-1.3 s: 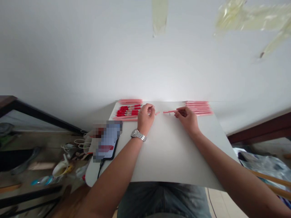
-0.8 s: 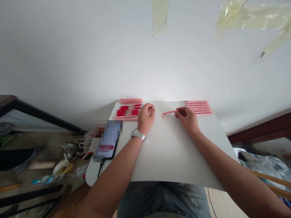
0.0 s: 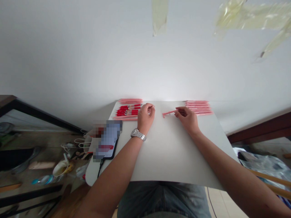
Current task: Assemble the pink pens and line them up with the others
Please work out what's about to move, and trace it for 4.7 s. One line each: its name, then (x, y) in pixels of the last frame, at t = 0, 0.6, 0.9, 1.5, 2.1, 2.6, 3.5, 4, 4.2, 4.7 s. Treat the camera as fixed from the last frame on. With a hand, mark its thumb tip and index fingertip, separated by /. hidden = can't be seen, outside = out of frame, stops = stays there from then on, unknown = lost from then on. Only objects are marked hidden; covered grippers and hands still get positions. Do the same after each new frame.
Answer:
left hand: (154, 107)/(155, 108) (154, 107)/(155, 109) (153, 107)/(154, 109) (154, 107)/(156, 109) (155, 107)/(156, 109) (154, 107)/(155, 109) (151, 104)/(147, 113) (148, 108)/(145, 115) (149, 107)/(145, 115) (148, 105)/(144, 114)
right hand: (175, 111)/(176, 109) (176, 111)/(176, 108) (176, 111)/(176, 109) (176, 110)/(177, 108) (176, 110)/(177, 109) (172, 114)/(175, 115) (169, 118)/(173, 118) (179, 108)/(179, 116) stops

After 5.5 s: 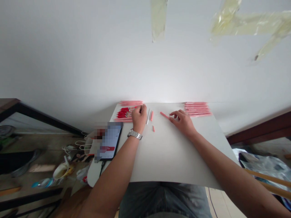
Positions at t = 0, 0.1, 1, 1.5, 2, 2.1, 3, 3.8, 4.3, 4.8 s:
pink pen barrel: (165, 116) (165, 116) (166, 116) (167, 115) (166, 113) (166, 114) (167, 115) (169, 112) stops
left hand: (144, 105)/(142, 115) (146, 105)/(143, 115) (147, 106)/(144, 115) (149, 106)/(146, 116) (160, 111)/(159, 109) (162, 113)/(161, 110) (164, 114)/(164, 113) (156, 114)/(158, 112) (157, 116)/(158, 115) (156, 111)/(157, 111)

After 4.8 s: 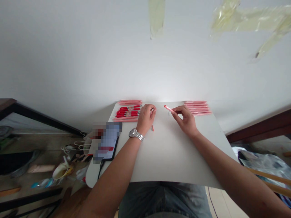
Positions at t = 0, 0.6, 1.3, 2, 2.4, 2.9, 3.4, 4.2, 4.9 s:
left hand: (155, 110)/(156, 110) (156, 108)/(156, 108) (159, 110)/(160, 109) (159, 110)/(161, 108) (159, 110)/(161, 109) (158, 110)/(159, 108) (150, 107)/(151, 107) (149, 112)/(147, 112) (150, 111)/(147, 114)

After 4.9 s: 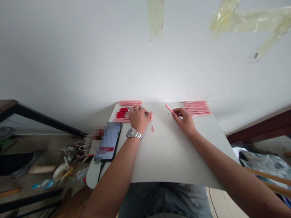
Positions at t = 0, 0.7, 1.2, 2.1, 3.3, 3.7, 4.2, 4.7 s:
pink pen barrel: (170, 110) (170, 110) (171, 109) (170, 109) (168, 111) (167, 112) (165, 114) (165, 114)
small pink pen end piece: (153, 128) (153, 128) (154, 128) (160, 123) (153, 107) (153, 111) (155, 112) (158, 112)
left hand: (150, 112)/(147, 114) (156, 118)/(155, 118) (156, 131)/(153, 125) (162, 124)/(160, 123) (153, 111)/(156, 106) (154, 112)/(154, 111) (155, 112)/(155, 111) (158, 113)/(159, 112)

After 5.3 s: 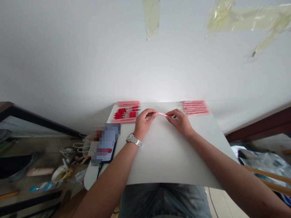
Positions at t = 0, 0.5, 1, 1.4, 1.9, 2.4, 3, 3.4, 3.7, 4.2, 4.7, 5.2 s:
pink pen barrel: (164, 114) (163, 114) (164, 115) (169, 110) (169, 111) (167, 114) (171, 111) (170, 111) (171, 110) (169, 113) (173, 109) (171, 111)
left hand: (157, 113)/(157, 113) (157, 114)/(158, 112) (158, 114)/(160, 112) (149, 110)/(151, 110) (144, 113)/(144, 113) (147, 114)/(144, 117) (147, 115)/(144, 118) (147, 113)/(145, 116) (148, 112)/(147, 112) stops
right hand: (167, 117)/(167, 116) (167, 117)/(166, 116) (167, 118)/(166, 117) (169, 115)/(169, 113) (169, 115)/(170, 114) (168, 118)/(169, 117) (170, 116)/(170, 115) (170, 116)/(170, 113) (170, 116)/(172, 105) (170, 116)/(171, 108) (174, 113)/(176, 104) (172, 115)/(174, 106)

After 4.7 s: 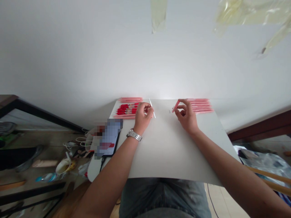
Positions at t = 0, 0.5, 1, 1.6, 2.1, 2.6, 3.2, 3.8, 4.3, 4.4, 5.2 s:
pink pen barrel: (176, 107) (174, 108) (174, 109) (172, 111) (177, 106) (174, 110) (175, 107) (168, 112) (166, 114) stops
left hand: (151, 108)/(151, 109) (151, 108)/(151, 109) (152, 108)/(151, 109) (151, 108)/(151, 109) (151, 108)/(151, 109) (151, 108)/(151, 109) (152, 107)/(150, 108) (150, 103)/(148, 106) (150, 103)/(149, 101) (150, 103)/(149, 101) (152, 104)/(149, 106)
right hand: (176, 110)/(179, 101) (174, 112)/(176, 103) (174, 112)/(176, 105) (173, 114)/(174, 107) (177, 110)/(183, 105) (173, 113)/(176, 107) (174, 112)/(176, 103) (170, 117)/(171, 113) (170, 118)/(168, 115) stops

